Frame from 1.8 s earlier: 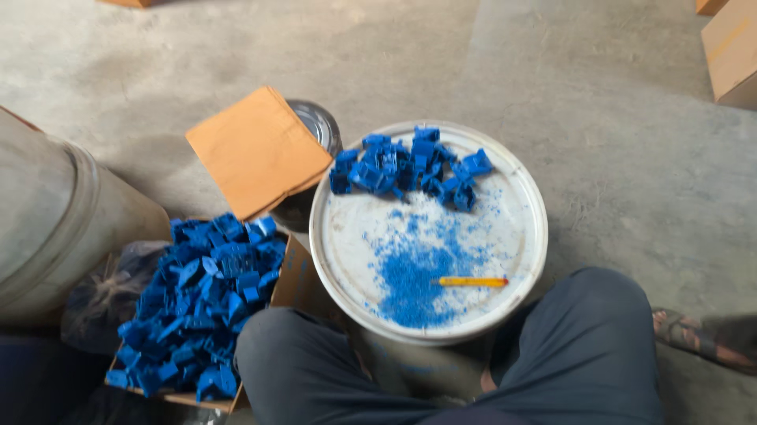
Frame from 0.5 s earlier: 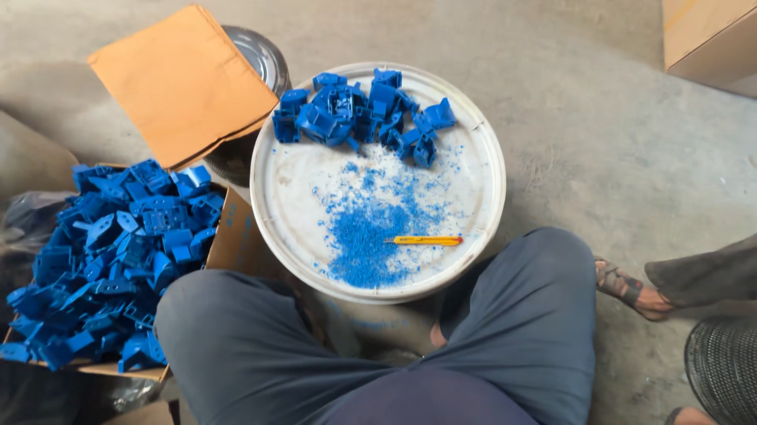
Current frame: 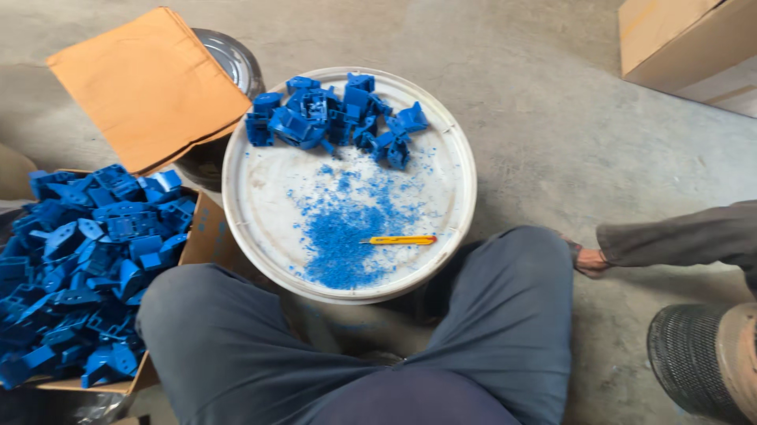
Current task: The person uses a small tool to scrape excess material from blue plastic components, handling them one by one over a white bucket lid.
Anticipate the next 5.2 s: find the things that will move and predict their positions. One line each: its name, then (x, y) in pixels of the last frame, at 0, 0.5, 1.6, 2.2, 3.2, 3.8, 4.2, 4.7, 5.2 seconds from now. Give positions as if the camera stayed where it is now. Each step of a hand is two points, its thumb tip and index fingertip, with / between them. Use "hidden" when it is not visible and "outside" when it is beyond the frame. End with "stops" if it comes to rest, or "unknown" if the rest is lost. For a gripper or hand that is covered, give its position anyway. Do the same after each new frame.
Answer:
yellow utility knife: (400, 240) (413, 238) (411, 89) (389, 100) (364, 133) (363, 139) (361, 142) (358, 147) (358, 151)
blue plastic component: (395, 151) (395, 151) (417, 137) (371, 180) (365, 187) stops

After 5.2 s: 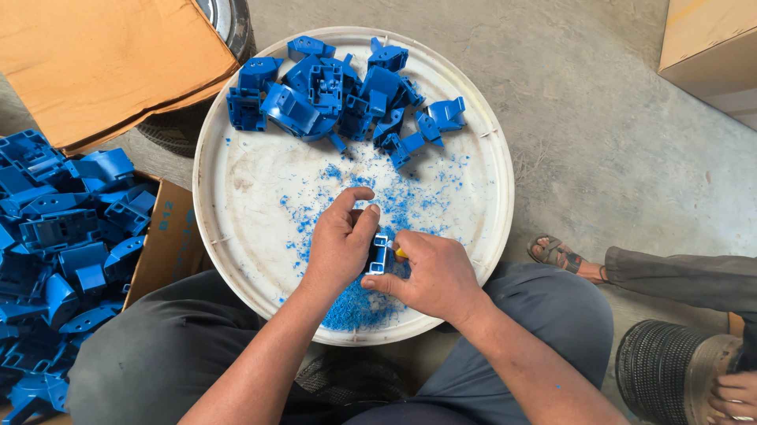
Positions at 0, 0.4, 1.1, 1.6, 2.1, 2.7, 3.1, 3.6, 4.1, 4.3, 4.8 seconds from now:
yellow utility knife: (402, 253) (400, 264) (419, 242) (412, 238) (408, 245) (411, 240) (409, 237) (429, 235) (406, 235) (404, 239) (402, 244)
blue plastic component: (377, 254) (376, 252) (375, 243) (376, 247) (379, 248) (371, 236) (373, 241) (375, 240) (380, 238) stops
left hand: (374, 208)/(376, 199) (376, 208)/(375, 199) (357, 203)/(372, 218) (361, 208)/(368, 233) (368, 210)/(373, 238) (344, 200)/(354, 232) (352, 205)/(359, 231) (354, 205)/(357, 237) (355, 206)/(360, 239) (360, 207)/(364, 239) (362, 208)/(365, 238)
right hand: (363, 289)/(403, 261) (364, 287)/(405, 274) (390, 248)/(396, 238) (372, 272)/(407, 245) (372, 272)/(405, 251) (374, 263)/(404, 251) (372, 264)/(402, 240) (406, 229)/(411, 230) (371, 261)/(406, 241) (371, 261)/(408, 246) (372, 258)/(408, 254)

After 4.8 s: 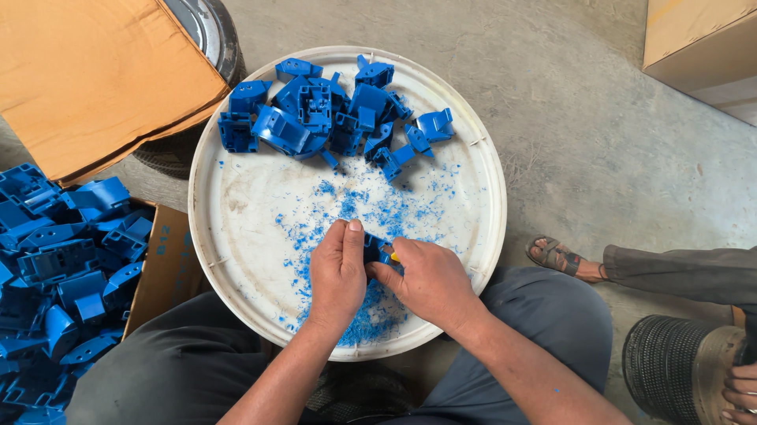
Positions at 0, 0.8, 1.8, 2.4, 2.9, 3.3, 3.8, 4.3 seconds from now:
left hand: (354, 223)/(359, 252) (362, 236)/(358, 234) (368, 241)/(363, 238) (367, 225)/(371, 240) stops
right hand: (367, 272)/(403, 265) (367, 275)/(394, 262) (369, 271)/(403, 274) (365, 284)/(399, 256) (360, 305)/(397, 258) (358, 309)/(396, 260) (355, 305)/(393, 261) (356, 298)/(392, 262)

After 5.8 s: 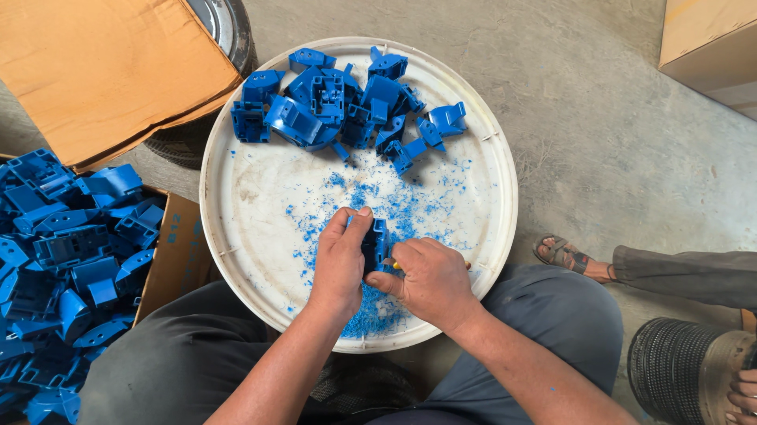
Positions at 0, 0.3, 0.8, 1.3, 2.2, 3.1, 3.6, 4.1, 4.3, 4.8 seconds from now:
yellow utility knife: (401, 266) (402, 268) (414, 249) (414, 245) (412, 249) (411, 249) (410, 249) stops
blue plastic component: (376, 247) (371, 241) (374, 232) (378, 233) (381, 231) (380, 231) (376, 233) (380, 240) stops
left hand: (365, 211)/(363, 230) (356, 210)/(358, 221) (348, 214)/(358, 214) (356, 210)/(365, 220) (362, 212)/(368, 224) (362, 212)/(369, 225) (352, 204)/(365, 220) (364, 204)/(372, 221) stops
right hand: (366, 285)/(404, 270) (369, 278)/(409, 278) (380, 260)/(401, 251) (377, 267)/(406, 245) (380, 257)/(407, 257) (381, 255)/(411, 260) (377, 261)/(405, 254) (374, 273)/(401, 250) (376, 270)/(404, 254) (377, 270)/(407, 255)

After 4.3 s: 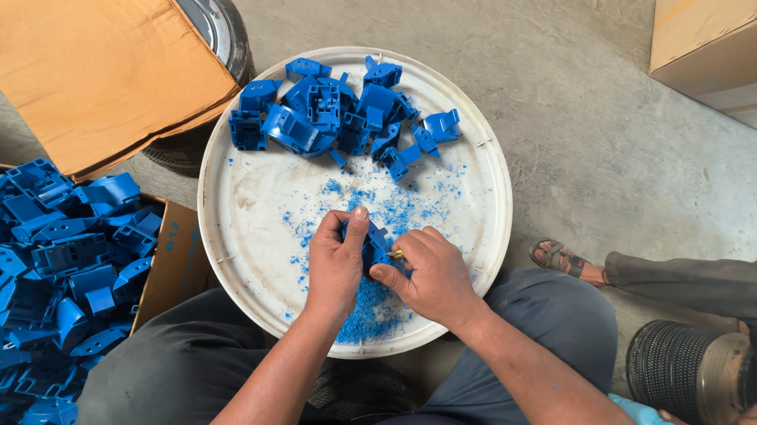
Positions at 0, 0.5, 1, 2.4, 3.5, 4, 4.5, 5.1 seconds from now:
yellow utility knife: (400, 253) (399, 253) (398, 253) (398, 252) (415, 253) (418, 257) stops
left hand: (360, 211)/(367, 229) (361, 212)/(367, 230) (364, 212)/(366, 232) (368, 212)/(360, 240) (377, 217)/(360, 243) (378, 223)/(364, 244) (371, 215)/(369, 232) (371, 214)/(368, 233)
right hand: (370, 277)/(398, 261) (371, 277)/(401, 262) (370, 277)/(400, 260) (371, 276)/(393, 255) (364, 292)/(390, 260) (364, 298)/(397, 277) (363, 294)/(394, 264) (364, 295)/(393, 270)

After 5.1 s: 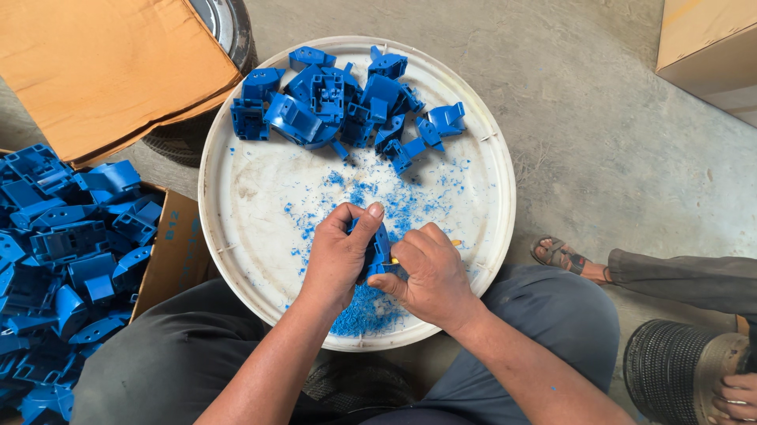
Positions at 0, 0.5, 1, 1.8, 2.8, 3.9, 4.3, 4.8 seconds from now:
yellow utility knife: (420, 254) (406, 257) (411, 247) (401, 249) (396, 255) (398, 254) (398, 255) (395, 261)
blue plastic component: (376, 248) (373, 236) (376, 249) (378, 262) stops
right hand: (367, 288)/(397, 264) (377, 270)/(394, 256) (389, 251)/(394, 246) (364, 304)/(389, 248) (361, 302)/(393, 258) (361, 299)/(394, 257) (362, 298)/(394, 257) (361, 296)/(397, 267)

